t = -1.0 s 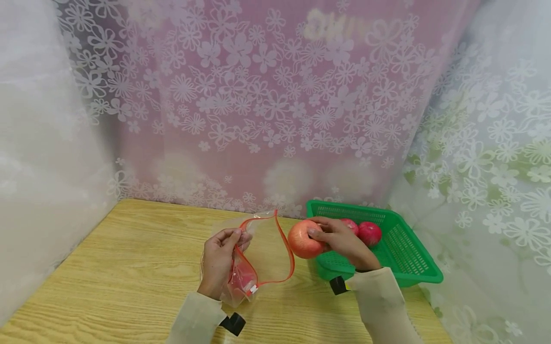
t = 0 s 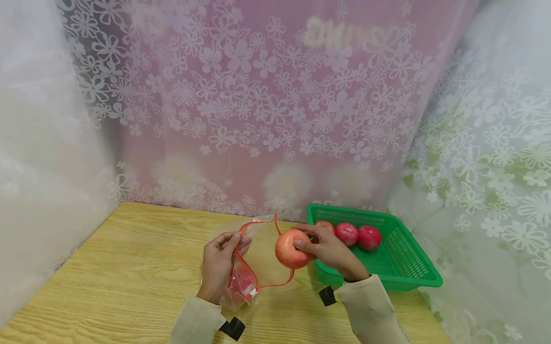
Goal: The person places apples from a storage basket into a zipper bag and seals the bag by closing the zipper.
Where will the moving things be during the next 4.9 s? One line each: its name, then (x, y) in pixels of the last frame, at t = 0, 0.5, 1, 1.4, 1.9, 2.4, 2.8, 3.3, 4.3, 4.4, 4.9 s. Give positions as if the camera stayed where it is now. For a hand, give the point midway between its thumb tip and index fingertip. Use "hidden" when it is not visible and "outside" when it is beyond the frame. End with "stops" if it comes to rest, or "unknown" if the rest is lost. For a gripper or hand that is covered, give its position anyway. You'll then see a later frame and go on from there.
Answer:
orange-red apple: (293, 248) (290, 251) (286, 251) (284, 251) (283, 252) (272, 263) (266, 277) stops
right hand: (297, 236) (293, 237) (290, 238) (287, 239) (286, 239) (287, 238) (291, 240) (293, 245) (294, 259) (294, 260) (293, 266)

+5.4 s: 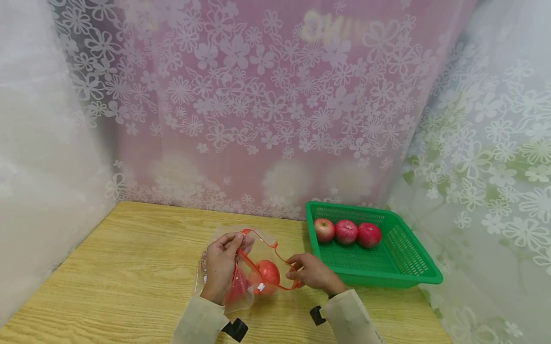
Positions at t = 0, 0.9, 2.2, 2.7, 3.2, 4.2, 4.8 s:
clear zipper bag with orange zip: (252, 269) (252, 268) (256, 261) (259, 257) (257, 253) (263, 258) (266, 259)
left hand: (251, 233) (252, 232) (235, 222) (231, 222) (229, 221) (238, 223) (241, 224)
right hand: (291, 270) (293, 277) (294, 239) (293, 222) (294, 216) (299, 217) (301, 219)

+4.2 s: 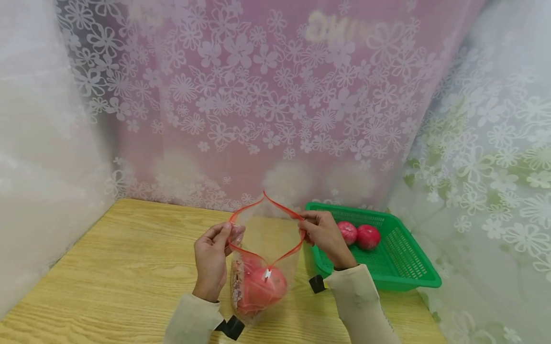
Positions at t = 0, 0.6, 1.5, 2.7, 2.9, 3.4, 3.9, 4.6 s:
right hand: (300, 218) (302, 220) (302, 220) (316, 210) (324, 207) (336, 206) (346, 205) (359, 209)

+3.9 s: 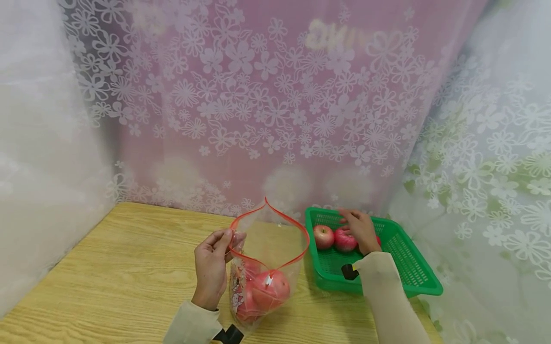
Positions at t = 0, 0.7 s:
right hand: (346, 210) (359, 214)

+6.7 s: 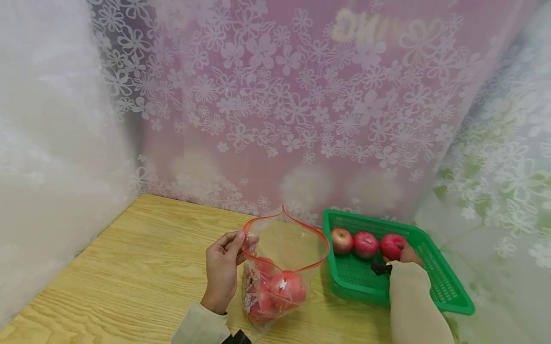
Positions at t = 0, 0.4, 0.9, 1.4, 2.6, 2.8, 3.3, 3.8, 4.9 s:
clear zipper bag with orange zip: (279, 267) (278, 268) (279, 270) (281, 271) (283, 273) (284, 273) (285, 273) (285, 276) (286, 278)
large deep red apple: hidden (394, 246) (394, 245) (392, 242) (386, 240) (385, 240) (384, 241) (381, 243) (369, 244)
left hand: (251, 232) (252, 234) (253, 235) (255, 234) (258, 234) (259, 234) (259, 236) stops

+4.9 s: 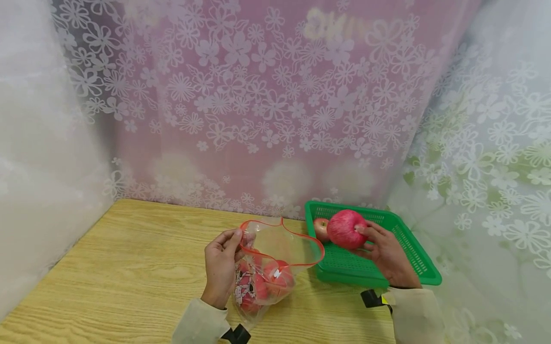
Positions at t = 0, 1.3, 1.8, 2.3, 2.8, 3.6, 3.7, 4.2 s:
clear zipper bag with orange zip: (272, 268) (269, 267) (266, 267) (264, 267) stops
large deep red apple: (347, 230) (319, 245) (301, 250) (297, 246) (291, 241) (279, 240) (279, 240) (271, 249)
right hand: (361, 223) (334, 233) (317, 237) (311, 233) (302, 230) (289, 230) stops

